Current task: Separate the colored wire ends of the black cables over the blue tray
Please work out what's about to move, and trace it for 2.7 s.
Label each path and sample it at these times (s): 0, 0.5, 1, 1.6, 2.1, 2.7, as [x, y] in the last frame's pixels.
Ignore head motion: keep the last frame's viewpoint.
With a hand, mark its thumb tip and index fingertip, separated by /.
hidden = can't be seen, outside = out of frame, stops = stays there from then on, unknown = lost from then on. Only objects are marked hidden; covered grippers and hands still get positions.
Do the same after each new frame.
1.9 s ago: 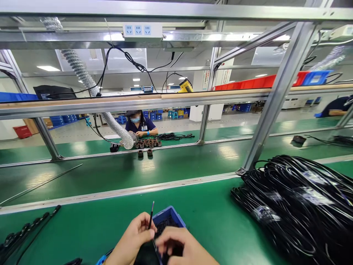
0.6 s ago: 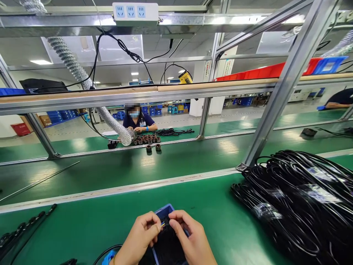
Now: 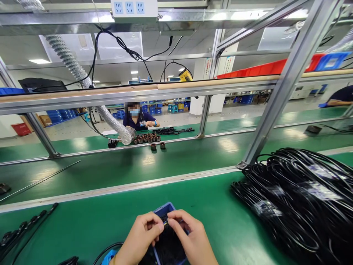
left hand: [167, 223]/[163, 231] [167, 222]/[163, 230] [168, 225]/[163, 232] [166, 226]/[166, 231] [164, 225]/[162, 229] [160, 228]/[160, 224]
right hand: [168, 218]/[166, 219] [169, 218]/[167, 220] [169, 219]/[165, 222] [170, 225]/[164, 220] [169, 217]/[168, 219] [166, 225]/[163, 227]

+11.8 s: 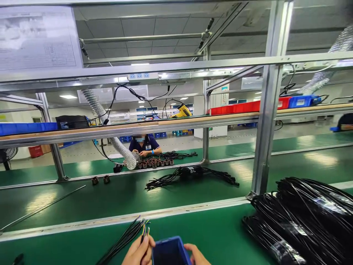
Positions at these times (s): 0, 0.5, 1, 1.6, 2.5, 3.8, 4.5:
black cables with colored wire ends: [145, 237] [143, 246] [146, 259] outside outside outside outside
left hand: [148, 232]/[156, 247] [148, 245]/[154, 248] [155, 257]/outside [159, 263]/outside outside outside outside

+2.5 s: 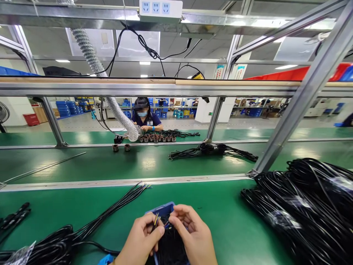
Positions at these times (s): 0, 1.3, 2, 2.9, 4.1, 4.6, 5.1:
left hand: [169, 224]/[163, 232] [166, 227]/[160, 235] [169, 227]/[161, 235] [167, 236]/[159, 234] [168, 218]/[163, 227] [163, 220]/[158, 228] [164, 220]/[160, 228]
right hand: [172, 215]/[174, 210] [168, 215]/[164, 215] [167, 218]/[163, 225] [165, 235]/[163, 242] [166, 224]/[162, 229] [170, 221]/[167, 221] [167, 224]/[164, 225]

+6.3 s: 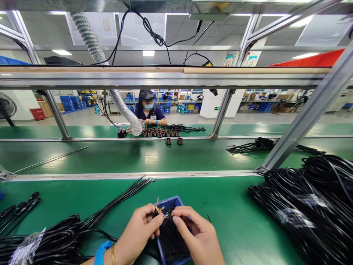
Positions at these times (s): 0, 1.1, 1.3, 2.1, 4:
black cables with colored wire ends: [156, 213] [157, 216] [156, 216] [159, 218] [171, 215]
left hand: [169, 214]/[165, 221] [171, 218]/[167, 222] [172, 219]/[165, 224] [173, 224]/[166, 228] [182, 216]/[173, 221]

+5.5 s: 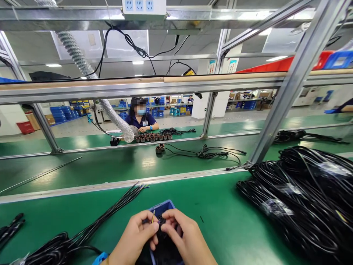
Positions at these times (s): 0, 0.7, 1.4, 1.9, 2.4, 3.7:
left hand: [161, 221]/[156, 227] [161, 223]/[158, 228] [162, 223]/[159, 228] [163, 228]/[158, 233] [161, 229]/[157, 232] outside/[164, 262]
right hand: [163, 222]/[160, 221] [167, 219]/[164, 214] [166, 223]/[159, 226] [166, 222]/[162, 222] [163, 221]/[161, 223] [159, 232]/[161, 236]

